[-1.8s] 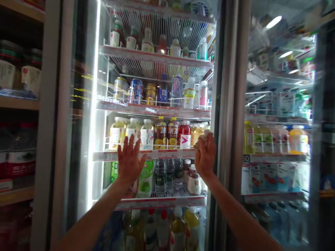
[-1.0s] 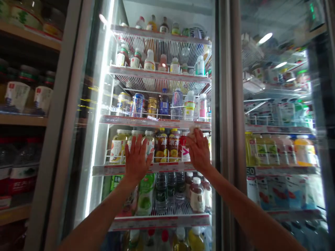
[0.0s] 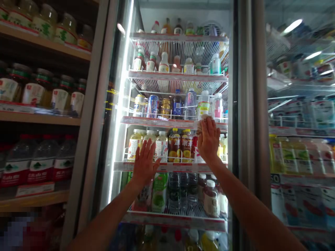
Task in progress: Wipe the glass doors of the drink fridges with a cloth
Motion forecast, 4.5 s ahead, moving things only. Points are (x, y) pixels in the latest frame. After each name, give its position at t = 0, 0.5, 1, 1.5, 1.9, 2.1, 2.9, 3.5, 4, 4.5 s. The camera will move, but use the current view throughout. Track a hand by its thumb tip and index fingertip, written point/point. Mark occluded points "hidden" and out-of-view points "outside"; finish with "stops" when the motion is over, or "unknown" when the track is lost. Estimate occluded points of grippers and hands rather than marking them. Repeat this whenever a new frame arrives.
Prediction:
small white cloth: (205, 123) (177, 134) (164, 140) (177, 132) (181, 131) (128, 129) (142, 135) (131, 139) (132, 152) (146, 161)
left hand: (159, 157)/(155, 142) (151, 156)/(146, 141) unknown
right hand: (197, 138)/(198, 123) (178, 149)/(173, 135) (169, 153)/(159, 142) (175, 154)/(177, 136) (203, 141)/(209, 127) (200, 142)/(205, 128) (201, 144)/(204, 131) stops

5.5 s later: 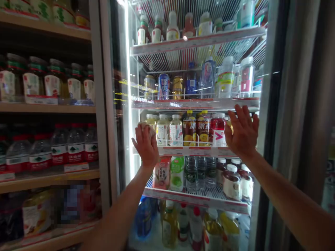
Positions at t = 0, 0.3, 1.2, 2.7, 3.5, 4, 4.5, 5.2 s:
small white cloth: (146, 129) (163, 128) (159, 111) (188, 128) (145, 93) (151, 78) (180, 69) (148, 69)
left hand: (159, 139)/(154, 127) (171, 141)/(169, 129) (172, 122)/(167, 109) (186, 139)/(190, 127) (156, 101)/(151, 89) (160, 86)/(156, 73) (184, 80)/(185, 67) (165, 80)/(165, 67)
right hand: (226, 126)/(228, 111) (226, 127)/(228, 111) (222, 130)/(229, 112) (226, 130)/(230, 113) (226, 93)/(232, 75) (229, 92)/(236, 75) (225, 81)/(230, 62) (211, 83)/(213, 67)

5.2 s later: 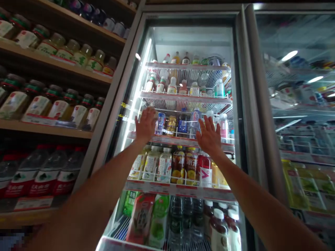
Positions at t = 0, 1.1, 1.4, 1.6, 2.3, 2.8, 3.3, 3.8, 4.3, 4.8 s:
small white cloth: (151, 113) (181, 121) (129, 115) (166, 116) (176, 122) (176, 125) (171, 129) (124, 130) (129, 126) (147, 124)
left hand: (163, 123)/(165, 113) (181, 131)/(185, 122) (136, 119)/(130, 111) (168, 125)/(169, 115) (175, 132)/(178, 123) (175, 135)/(178, 126) (170, 139)/(172, 129) (132, 133)/(126, 125) (136, 130)/(133, 121) (152, 134)/(150, 124)

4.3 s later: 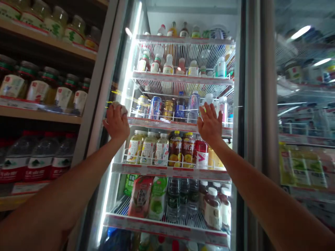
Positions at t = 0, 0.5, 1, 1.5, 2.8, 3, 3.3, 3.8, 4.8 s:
small white cloth: (119, 109) (139, 107) (180, 109) (240, 110) (182, 109) (197, 112) (189, 108) (196, 113) (196, 120)
left hand: (127, 114)/(123, 105) (145, 118)/(142, 107) (178, 123)/(175, 108) (172, 139)/(163, 117) (155, 130)/(156, 117) (155, 131)/(155, 118) (155, 130)/(155, 117) (155, 131)/(155, 118) (164, 140)/(161, 126)
right hand: (199, 118)/(199, 107) (200, 118)/(199, 106) (178, 124)/(175, 111) (230, 120)/(232, 109) (179, 119)/(176, 113) (194, 123)/(190, 116) (187, 121)/(184, 109) (192, 127)/(192, 114) (190, 135)/(189, 122)

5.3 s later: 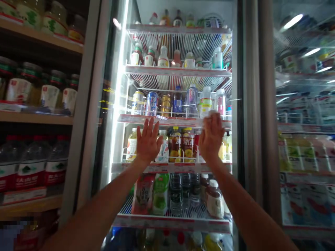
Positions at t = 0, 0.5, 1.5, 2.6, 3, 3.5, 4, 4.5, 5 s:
small white cloth: (213, 116) (218, 118) (208, 122) (208, 146) (235, 155) (233, 170) (225, 189) (212, 188) (168, 201)
left hand: (162, 136)/(159, 122) (161, 136)/(159, 121) (161, 136)/(159, 122) (162, 159)/(158, 144) (162, 178)/(160, 162) (167, 187)/(164, 171) (172, 201)/(170, 185) (160, 219)/(162, 202) (138, 225)/(141, 207)
right hand: (203, 131)/(204, 118) (208, 133)/(209, 120) (199, 136)/(200, 124) (203, 161)/(202, 147) (219, 167)/(224, 154) (221, 185)/(223, 171) (218, 205)/(220, 192) (204, 207)/(202, 192) (170, 220)/(161, 209)

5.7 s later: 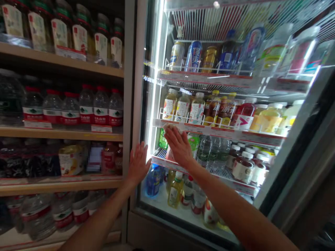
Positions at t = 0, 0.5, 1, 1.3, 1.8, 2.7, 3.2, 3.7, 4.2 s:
small white cloth: (171, 130) (144, 136) (149, 121) (154, 96) (154, 98) (238, 86) (245, 94) (246, 98) (251, 94)
left hand: (150, 158)/(147, 145) (130, 156)/(126, 143) (137, 149)/(133, 136) (138, 141)/(134, 128) (145, 125)/(140, 112) (162, 112)/(157, 98) (175, 113)/(173, 99) unknown
right hand: (170, 148)/(163, 139) (147, 152)/(139, 145) (151, 136)/(142, 128) (156, 117)/(147, 107) (156, 111)/(148, 103) (212, 105)/(216, 86) (227, 111)/(233, 93) (227, 116)/(233, 100) (236, 109)/(243, 93)

